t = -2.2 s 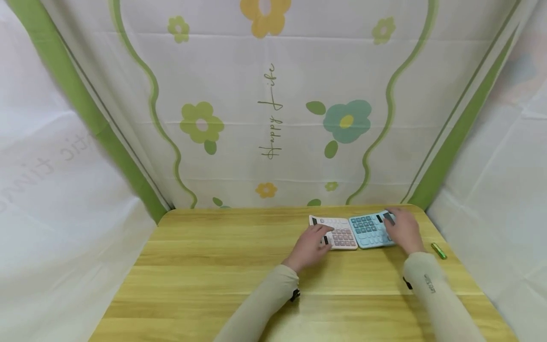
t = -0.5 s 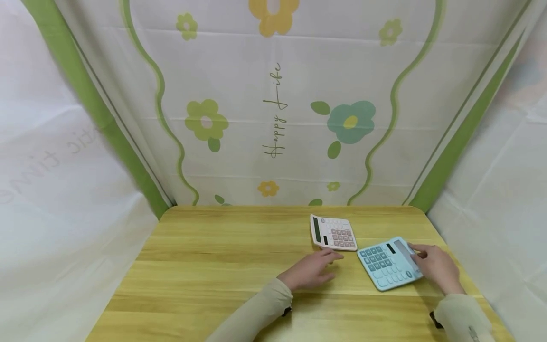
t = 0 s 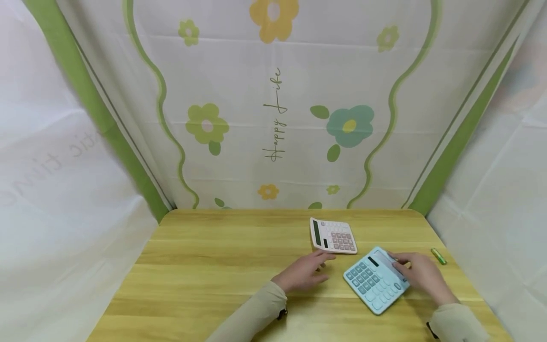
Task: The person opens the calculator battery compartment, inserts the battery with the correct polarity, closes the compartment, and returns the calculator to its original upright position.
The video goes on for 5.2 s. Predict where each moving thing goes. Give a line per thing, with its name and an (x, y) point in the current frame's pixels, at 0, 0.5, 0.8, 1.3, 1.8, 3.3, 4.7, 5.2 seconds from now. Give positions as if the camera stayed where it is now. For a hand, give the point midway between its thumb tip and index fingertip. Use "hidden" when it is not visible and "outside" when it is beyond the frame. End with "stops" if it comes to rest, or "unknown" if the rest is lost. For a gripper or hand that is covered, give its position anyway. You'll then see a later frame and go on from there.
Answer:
light blue calculator: (377, 279) (353, 293) (339, 292) (320, 295) (309, 288) (299, 282) stops
left hand: (334, 271) (323, 269) (317, 267) (308, 269) (294, 268) (280, 272) (281, 284) (283, 282)
right hand: (394, 263) (361, 269) (346, 267) (321, 267) (323, 268) (320, 277) (319, 281) (319, 282)

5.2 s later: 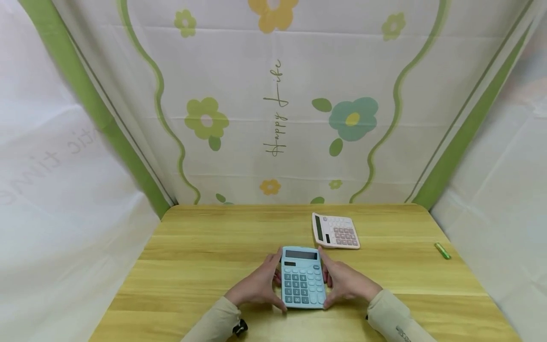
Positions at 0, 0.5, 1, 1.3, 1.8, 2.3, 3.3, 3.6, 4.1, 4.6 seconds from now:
light blue calculator: (303, 277) (303, 277) (303, 275) (303, 275) (304, 273) (305, 272) (306, 271) (306, 272) (309, 274) (313, 274)
left hand: (285, 278) (287, 277) (289, 276) (290, 275) (297, 270) (300, 268) (306, 272) (308, 274) (311, 276) (313, 277)
right hand: (322, 278) (321, 278) (320, 279) (319, 279) (316, 280) (314, 278) (314, 276) (313, 273) (311, 259) (315, 254)

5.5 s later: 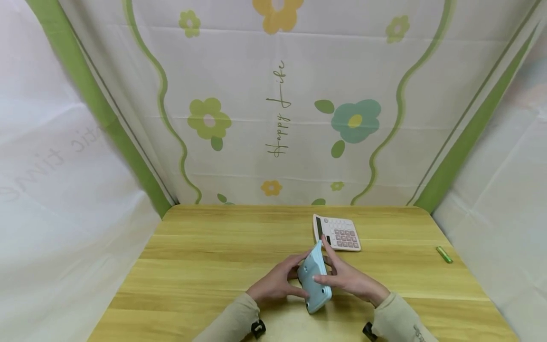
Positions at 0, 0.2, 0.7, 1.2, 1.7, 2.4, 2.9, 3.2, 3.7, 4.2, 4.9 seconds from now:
left hand: (311, 275) (310, 273) (309, 275) (307, 275) (305, 275) (304, 274) (302, 274) (301, 274) stops
right hand: (321, 256) (324, 257) (327, 260) (329, 264) (330, 268) (328, 273) (326, 275) stops

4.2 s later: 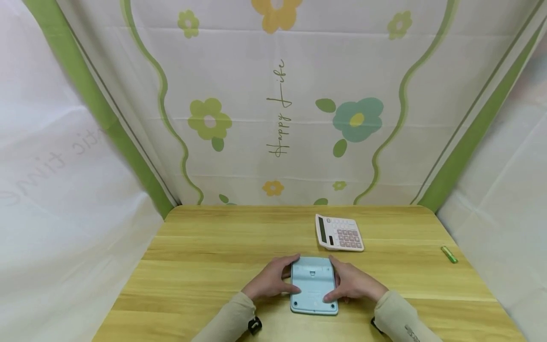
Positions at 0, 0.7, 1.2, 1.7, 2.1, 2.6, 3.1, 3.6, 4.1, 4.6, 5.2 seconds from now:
right hand: (327, 278) (328, 278) (321, 274) (310, 276) (311, 275) (311, 274) (313, 275) (315, 276) (315, 275) (311, 272) (308, 273)

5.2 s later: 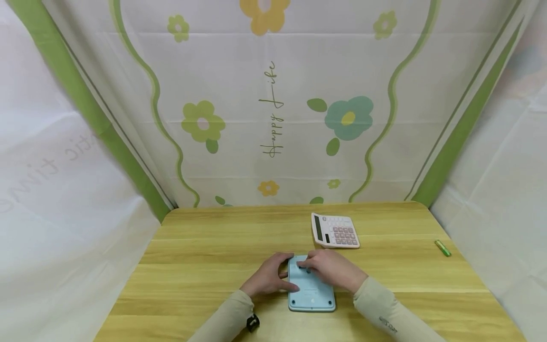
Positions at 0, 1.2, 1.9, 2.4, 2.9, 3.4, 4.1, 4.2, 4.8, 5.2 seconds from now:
light blue battery cover: (303, 263) (314, 249) (334, 257) (340, 265) stops
green battery: (443, 247) (443, 247) (443, 247) (443, 247) (443, 247) (443, 247) (443, 247) (443, 247) (438, 245) (431, 246)
right hand: (304, 271) (314, 257) (336, 260) (339, 265) (340, 268) (339, 266) (434, 224) (442, 230) (441, 247) (434, 249)

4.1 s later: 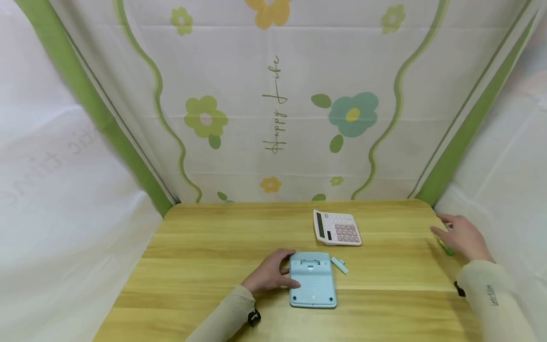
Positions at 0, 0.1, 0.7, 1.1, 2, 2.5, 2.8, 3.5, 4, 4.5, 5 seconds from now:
green battery: (446, 247) (446, 247) (441, 244) (434, 245) (372, 226) (358, 228) (359, 230) (360, 227) (359, 233) stops
right hand: (438, 223) (445, 229) (444, 246) (437, 248) (372, 231) (358, 235) (358, 236) (359, 224) (357, 227) stops

